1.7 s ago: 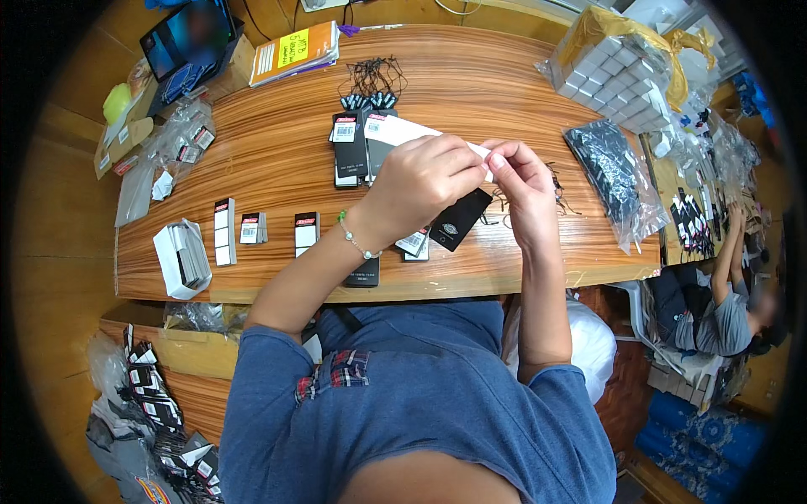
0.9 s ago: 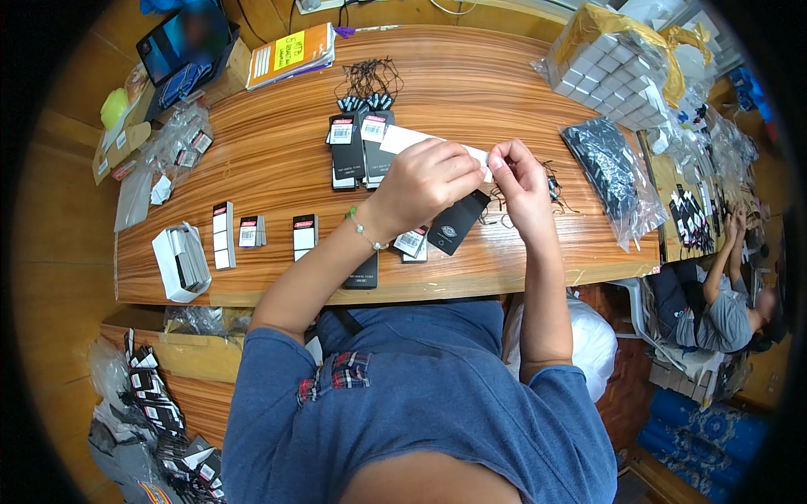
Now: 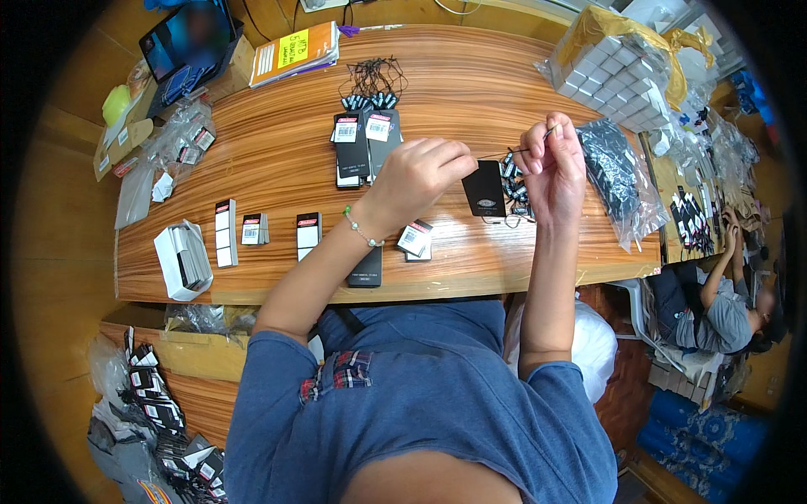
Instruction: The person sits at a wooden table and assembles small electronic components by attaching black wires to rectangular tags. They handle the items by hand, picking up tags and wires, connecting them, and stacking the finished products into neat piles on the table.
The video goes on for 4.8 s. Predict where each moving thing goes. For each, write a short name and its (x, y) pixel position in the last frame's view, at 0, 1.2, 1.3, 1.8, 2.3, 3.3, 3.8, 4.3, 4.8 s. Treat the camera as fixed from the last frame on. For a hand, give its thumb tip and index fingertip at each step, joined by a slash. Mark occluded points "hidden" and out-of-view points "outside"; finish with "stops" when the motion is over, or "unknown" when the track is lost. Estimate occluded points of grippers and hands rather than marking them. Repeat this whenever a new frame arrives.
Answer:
black hang tag set with labels and cord: (483, 189) (467, 154) (463, 148) (478, 185) (473, 196) (461, 175) (458, 168) (424, 148) (423, 151)
left hand: (460, 173)/(466, 165) (479, 167)/(458, 155) (471, 156)/(456, 146) (463, 148)/(465, 139) (468, 154)/(468, 148) (469, 122)/(452, 111) (428, 44)/(419, 45) (418, 41)/(415, 45) (412, 42)/(410, 38)
right hand: (563, 125)/(555, 126) (553, 130)/(558, 114) (534, 135)/(542, 121) (498, 150)/(504, 140) (486, 158)/(494, 150) (458, 172)/(459, 161) (456, 137)/(459, 128) (416, 127)/(420, 115) (422, 126)/(422, 117)

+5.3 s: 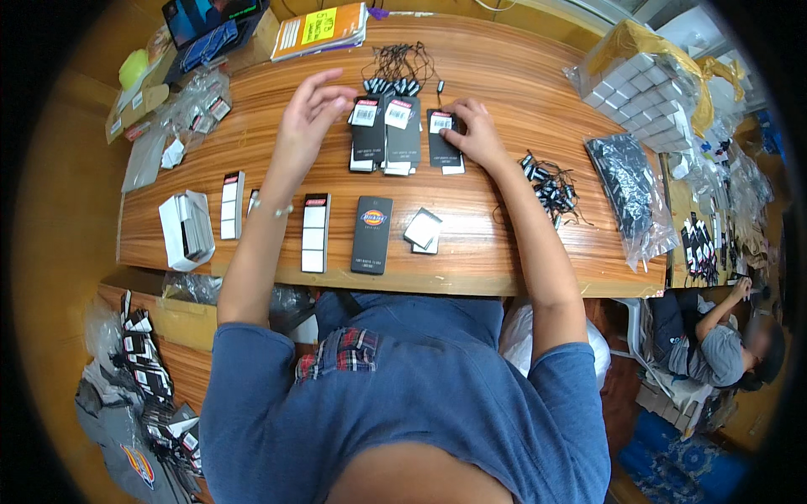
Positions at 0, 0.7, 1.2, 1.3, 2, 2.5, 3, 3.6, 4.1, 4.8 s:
black logo hang tag: (371, 234) (370, 235) (364, 227) (361, 221) (437, 241) (460, 242) (526, 201) (522, 222) (507, 227) (506, 155)
small barcode tag: (422, 228) (426, 227) (426, 230) (418, 232) (429, 226) (454, 231) (542, 193) (532, 220) (515, 225) (504, 149)
black cord with plastic seal: hidden hidden hidden hidden (532, 218) (556, 203) (561, 181) (557, 193) (576, 176) (529, 164)
left hand: (345, 98)/(344, 73) (375, 240)/(373, 197) (369, 220)/(364, 184) (366, 215)/(364, 184) (420, 226)/(426, 200) (447, 229)/(451, 211) (546, 187)/(550, 177) (538, 218)/(552, 210) (522, 223)/(533, 215) (499, 149)/(497, 130)
right hand: (446, 132)/(446, 111) (436, 233)/(444, 212) (432, 229)/(435, 213) (424, 232)/(427, 215) (535, 225)/(536, 220) (561, 197)/(561, 197) (562, 179)/(560, 180) (572, 184)/(556, 182) (610, 171)/(599, 157) (524, 173)/(526, 186)

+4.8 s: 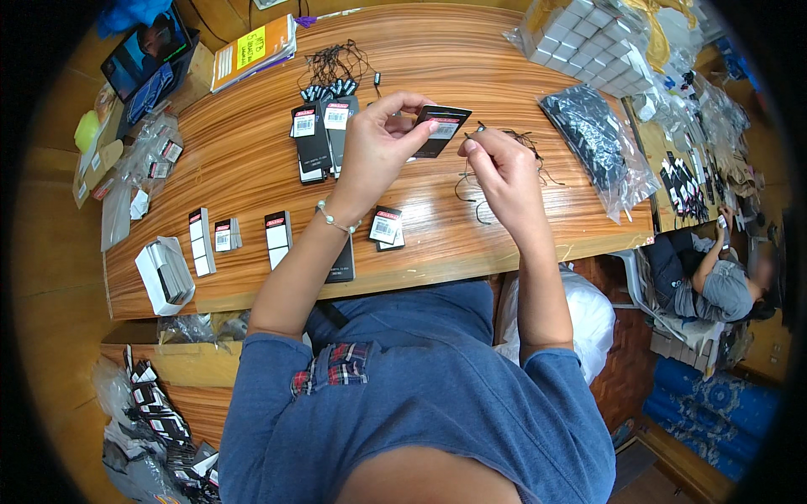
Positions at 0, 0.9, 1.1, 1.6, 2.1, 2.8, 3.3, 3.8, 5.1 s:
black logo hang tag: (436, 132) (448, 126) (449, 124) (450, 129) (440, 140) (459, 149) (456, 177) (465, 176) (444, 192)
black cord with plastic seal: (473, 135) (460, 157) (454, 170) (453, 169) (452, 168) (468, 150) (471, 149) (485, 154) (446, 159)
long white label tag: (277, 238) (277, 238) (277, 238) (277, 238) (277, 238) (277, 238) (277, 238) (278, 254) (419, 151)
left hand: (437, 127)/(432, 108) (441, 132)/(442, 120) (442, 133)/(445, 122) (443, 144)/(445, 127) (437, 143)/(439, 131) (440, 150)/(448, 139) (379, 184)/(375, 143) (280, 252)/(267, 206) (423, 158)/(429, 136)
right hand: (469, 145)/(476, 158) (460, 129)/(452, 148) (462, 127)/(448, 148) (457, 135)/(453, 148) (457, 134)/(462, 131) (469, 130)/(460, 131) (515, 107)/(501, 94) (519, 125)/(513, 105) (447, 148)/(459, 135)

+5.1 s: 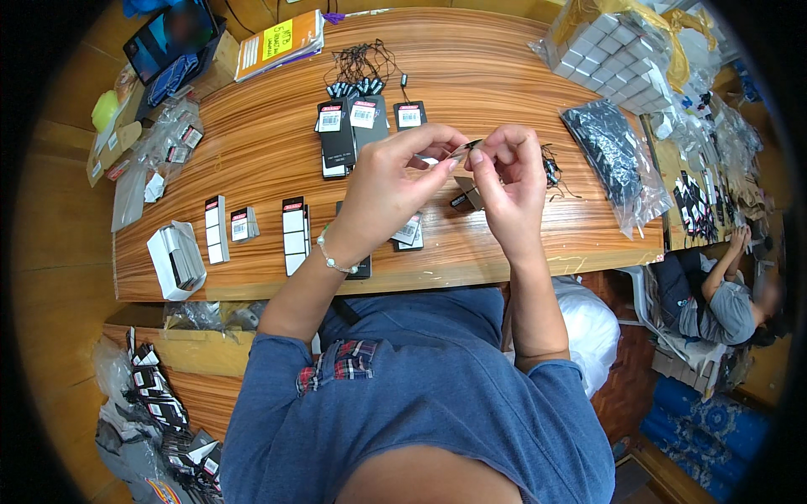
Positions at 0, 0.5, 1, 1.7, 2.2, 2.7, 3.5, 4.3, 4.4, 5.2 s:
black logo hang tag: (469, 197) (455, 191) (450, 175) (468, 168) (467, 178) (459, 185) (447, 188) (450, 204) (447, 190) (454, 128)
small barcode tag: hidden hidden hidden (472, 164) (470, 174) (460, 181) hidden (456, 182) (450, 168) (445, 113)
black cord with plastic seal: (473, 164) (476, 150) (471, 185) (475, 145) (469, 140) (471, 144) (471, 157) (501, 141) (497, 116) (444, 76)
long white label tag: (451, 154) (411, 125) (459, 167) hidden hidden hidden hidden (414, 225) (418, 215) (444, 147)
left hand: (451, 161)/(459, 141) (449, 166)/(470, 157) (449, 165)/(458, 159) (464, 156)/(457, 140) (456, 145)/(457, 131) (451, 147)/(462, 140) (455, 153)/(463, 140) (456, 177)/(463, 153) (450, 163)/(455, 140) (435, 108)/(425, 91)
right hand: (475, 154)/(488, 142) (484, 146)/(473, 138) (572, 114)/(560, 109) (538, 122)/(529, 98) (495, 146)/(501, 133) (488, 148)/(493, 138) (473, 164)/(462, 157) (518, 109)/(500, 115) (526, 86)/(503, 98) (442, 21)/(437, 29)

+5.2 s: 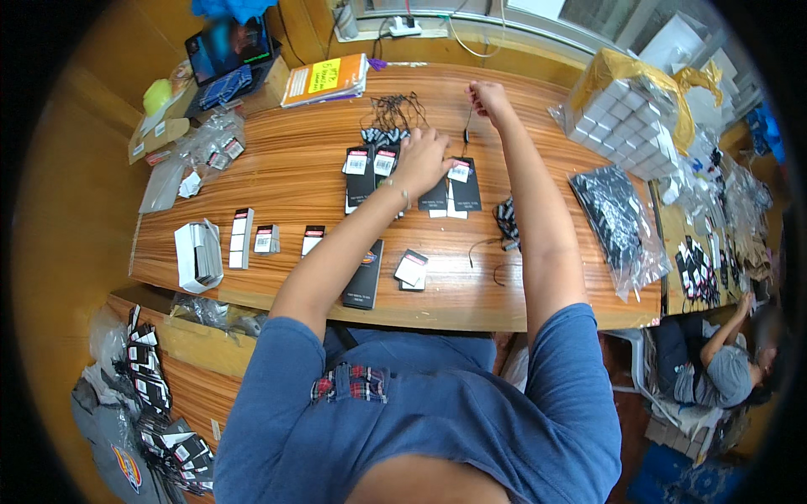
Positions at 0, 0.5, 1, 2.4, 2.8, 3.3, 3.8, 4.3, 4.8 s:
black logo hang tag: (464, 185) (462, 179) (456, 169) stops
left hand: (454, 164)/(447, 148) (451, 232)/(449, 221) (390, 235)/(390, 221) (338, 211)/(331, 183) (354, 174)/(340, 154) (377, 168)/(365, 159) (374, 170)/(361, 163) (374, 169)/(367, 162) (375, 162)/(367, 149)
right hand: (470, 81)/(466, 89) (447, 86)/(444, 91) (455, 85)/(455, 87) (451, 233)/(452, 216) (414, 189)/(426, 174) (390, 172)/(407, 170) (394, 170)/(403, 170) (390, 168)/(404, 155) (394, 164)/(407, 146)

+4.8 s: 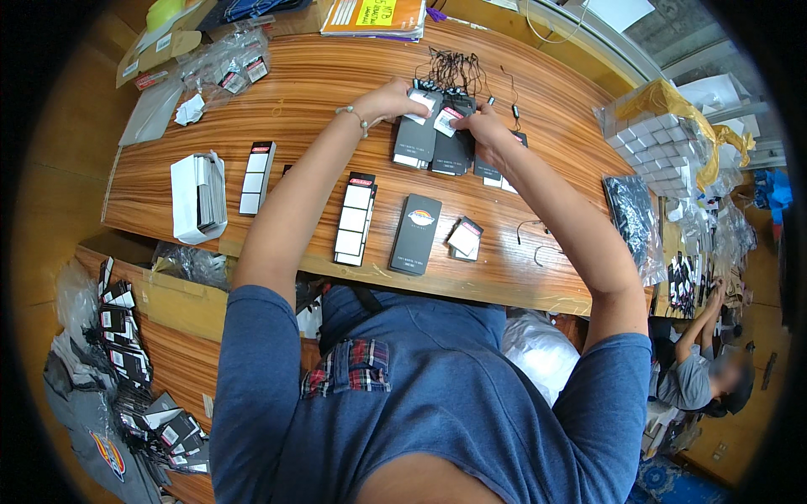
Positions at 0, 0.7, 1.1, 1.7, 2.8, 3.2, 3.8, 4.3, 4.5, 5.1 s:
stack of strung black tags: (417, 127) (414, 124) (414, 121) (407, 122) (418, 126) (417, 127) (406, 122) stops
left hand: (435, 115)/(420, 98) (435, 107)/(420, 93) (429, 102)/(427, 101) (420, 105)/(419, 105) (434, 110)/(433, 110) (435, 114)/(435, 111) (420, 108)/(422, 109) (413, 106)/(419, 102) stops
right hand: (449, 122)/(461, 106) (451, 120)/(456, 107) (456, 115)/(460, 100) (455, 120)/(457, 120) (455, 126)/(450, 121) (455, 122)/(452, 120) (446, 124)/(446, 123) (451, 120)/(451, 115) (455, 118)/(454, 114) (463, 109)/(454, 109)

